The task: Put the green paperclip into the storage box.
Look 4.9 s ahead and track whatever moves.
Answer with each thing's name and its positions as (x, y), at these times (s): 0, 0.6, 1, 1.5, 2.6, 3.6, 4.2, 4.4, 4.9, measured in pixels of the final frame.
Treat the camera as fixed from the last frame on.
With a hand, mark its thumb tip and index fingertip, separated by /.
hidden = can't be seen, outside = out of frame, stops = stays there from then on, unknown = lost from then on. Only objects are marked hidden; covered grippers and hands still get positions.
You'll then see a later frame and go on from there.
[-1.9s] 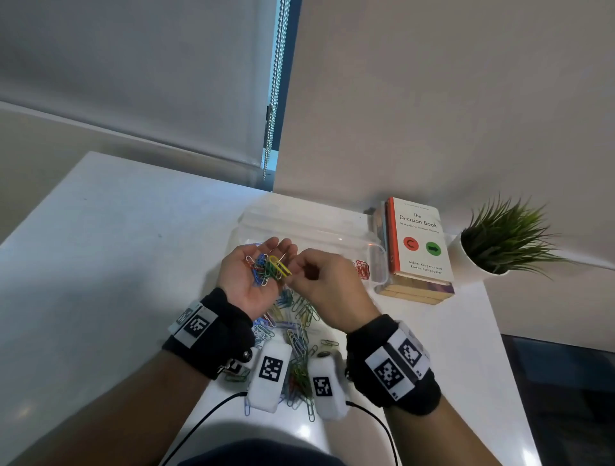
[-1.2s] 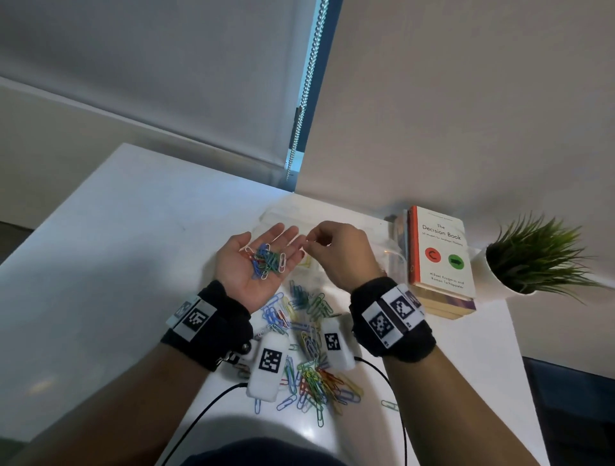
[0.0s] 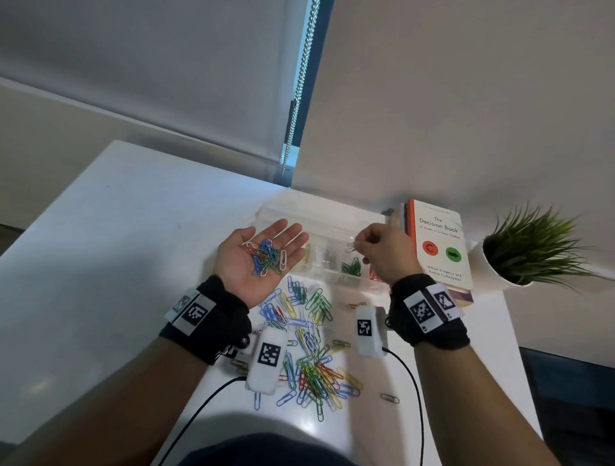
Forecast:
first bunch of mixed paperclips: (267, 258) (284, 259) (280, 268) (276, 266) (287, 268) (242, 262) (261, 269) (258, 270) (241, 275)
blue paperclip: hidden hidden hidden hidden hidden hidden hidden (266, 255) (275, 223)
left hand: (258, 230)/(288, 225) (277, 230)/(308, 226) (272, 242)/(303, 239) (271, 238)/(300, 236) (277, 238)/(311, 236) (229, 228)/(270, 226) (256, 229)/(290, 242) (255, 232)/(288, 243) (235, 243)/(275, 244)
right hand: (357, 241)/(357, 245) (315, 257)/(318, 258) (296, 272)/(296, 267) (309, 263)/(306, 260) (309, 267)/(309, 273) (278, 227)/(275, 224) (274, 251)/(266, 250) (276, 248)/(272, 247) (284, 227)/(285, 228)

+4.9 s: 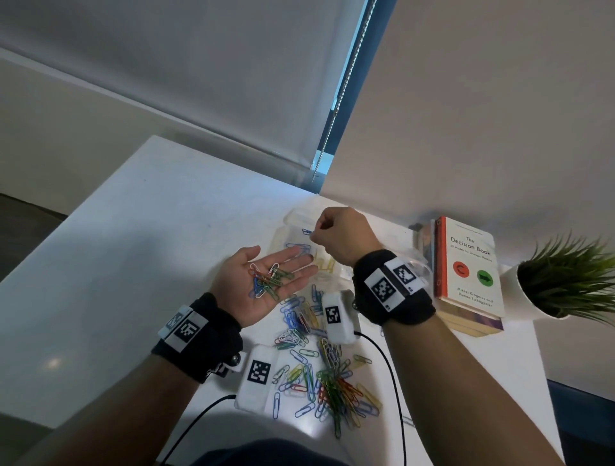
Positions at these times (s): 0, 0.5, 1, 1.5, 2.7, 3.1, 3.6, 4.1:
first bunch of mixed paperclips: (269, 281) (282, 280) (289, 281) (294, 281) (300, 276) stops
left hand: (266, 248)/(306, 252) (275, 247)/(315, 253) (286, 248)/(322, 255) (288, 247)/(325, 255) (312, 242)/(324, 243) (317, 243)/(327, 241) (311, 235)/(324, 234) (311, 237)/(321, 237)
right hand: (315, 236)/(317, 237) (303, 279)/(297, 275) (316, 271)/(315, 275) (319, 282)/(315, 281) (341, 263)/(338, 262) (329, 263)/(327, 267) (341, 264)/(338, 267) (311, 286)/(302, 281)

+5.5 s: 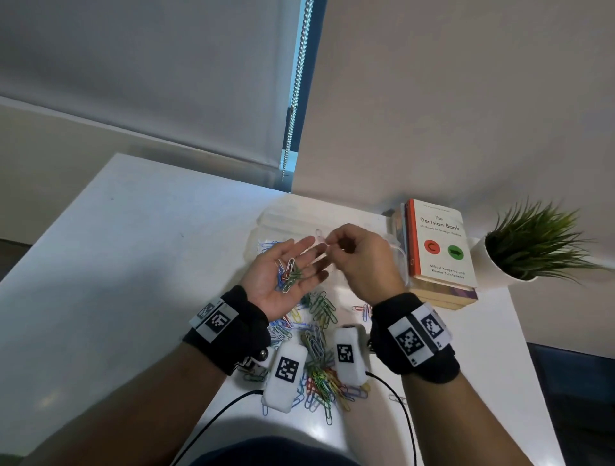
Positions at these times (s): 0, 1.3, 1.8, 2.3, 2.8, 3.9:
first bunch of mixed paperclips: (288, 275) (324, 310) (313, 299) (304, 288) (309, 283) (288, 277)
left hand: (297, 241)/(316, 242) (322, 269)/(360, 282) (312, 266)/(347, 274) (303, 255)/(340, 261) (307, 257)/(347, 268) (293, 249)/(325, 254)
right hand: (328, 247)/(326, 247) (351, 303)/(341, 292) (335, 301)/(332, 290) (328, 298)/(318, 293) (323, 296)/(317, 292) (371, 260)/(368, 251)

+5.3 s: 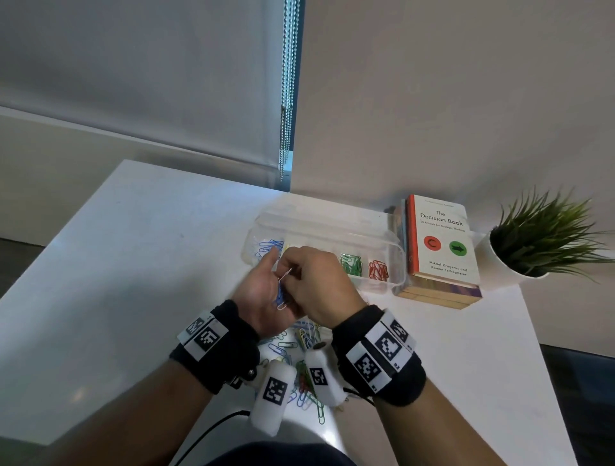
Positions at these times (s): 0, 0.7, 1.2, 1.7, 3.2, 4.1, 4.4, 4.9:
first bunch of mixed paperclips: (281, 295) (284, 298) (260, 291) (268, 290) (260, 297) hidden hidden hidden
white paperclip: (284, 276) (299, 256) (331, 236) hidden hidden hidden hidden hidden
left hand: (279, 248)/(318, 257) (277, 246)/(325, 266) (253, 243)/(298, 261) (256, 240)/(306, 254) (246, 244)/(302, 263) (239, 251)/(287, 273) (237, 252)/(281, 273) (244, 246)/(291, 265)
right hand: (288, 277)/(277, 276) (294, 266)/(293, 260) (332, 242)/(328, 238) (287, 267)/(276, 263) (263, 292)/(260, 294) (275, 226)/(279, 229) (284, 236)/(283, 240) (258, 303)/(252, 306)

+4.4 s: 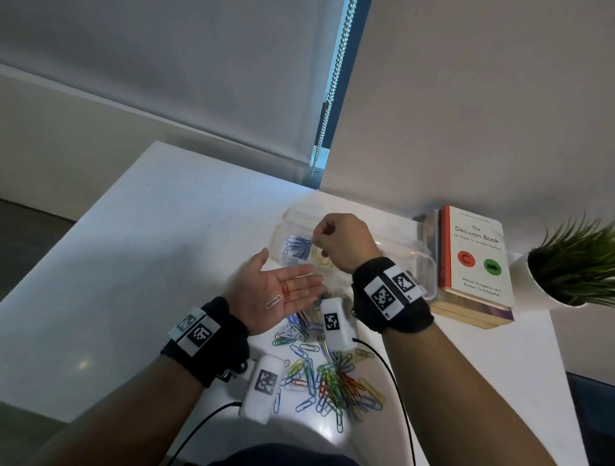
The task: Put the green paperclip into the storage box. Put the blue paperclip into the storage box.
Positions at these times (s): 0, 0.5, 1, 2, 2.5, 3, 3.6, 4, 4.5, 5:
second bunch of mixed paperclips: hidden hidden hidden hidden hidden hidden (313, 333) (335, 332) (318, 301) (312, 307)
white paperclip: (273, 302) (284, 304) (362, 261) hidden hidden hidden hidden hidden hidden hidden
red paperclip: (286, 290) (293, 287) (300, 285) hidden hidden hidden hidden hidden hidden hidden
left hand: (268, 249)/(310, 274) (276, 244)/(321, 268) (284, 243)/(322, 266) (303, 243)/(331, 261) (293, 311)/(294, 289) (298, 336)/(316, 312) (283, 320)/(300, 302) (310, 289)/(321, 285) (318, 268)/(342, 284) (330, 286)/(340, 297)
right hand: (317, 237)/(316, 241) (288, 304)/(281, 306) (364, 249)/(362, 254) (412, 259)/(406, 255) (363, 366)/(363, 311) (334, 354)/(333, 312) (315, 339)/(307, 328) (339, 342)/(330, 340) (326, 308)/(313, 298) (317, 323)/(310, 313)

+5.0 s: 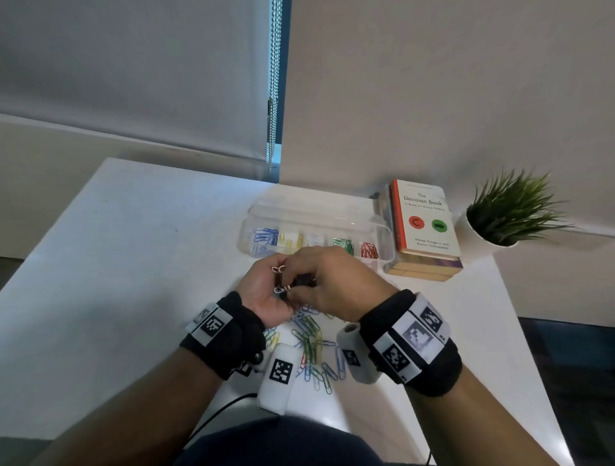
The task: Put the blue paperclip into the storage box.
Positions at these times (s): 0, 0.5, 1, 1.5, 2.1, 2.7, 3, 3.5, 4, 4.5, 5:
second bunch of mixed paperclips: (283, 281) (290, 280) (277, 278) (275, 280) (281, 274) (287, 265) (288, 269) (292, 272) (289, 272) (284, 268) (261, 270)
linked red paperclips: hidden (311, 258) (304, 261) (322, 249) (378, 233) hidden hidden hidden hidden hidden hidden
yellow paperclip: hidden hidden hidden hidden hidden hidden hidden hidden (304, 266) (302, 248) hidden
left hand: (298, 261)/(306, 266) (299, 258)/(323, 258) (285, 256)/(308, 257) (279, 258)/(306, 259) (285, 252)/(310, 252) (290, 241)/(316, 237) (290, 245)/(314, 241) (295, 250)/(322, 251) (295, 250)/(307, 263) (289, 246)/(312, 258) (264, 248)/(286, 249)
right hand: (289, 293)/(281, 285) (329, 252)/(322, 248) (315, 259)/(310, 258) (336, 242)/(327, 239) (391, 231)/(382, 229) (312, 258)/(305, 247) (300, 252)/(295, 252) (320, 235)/(316, 238) (305, 254)/(305, 256) (303, 240)/(307, 246) (293, 223)/(289, 227)

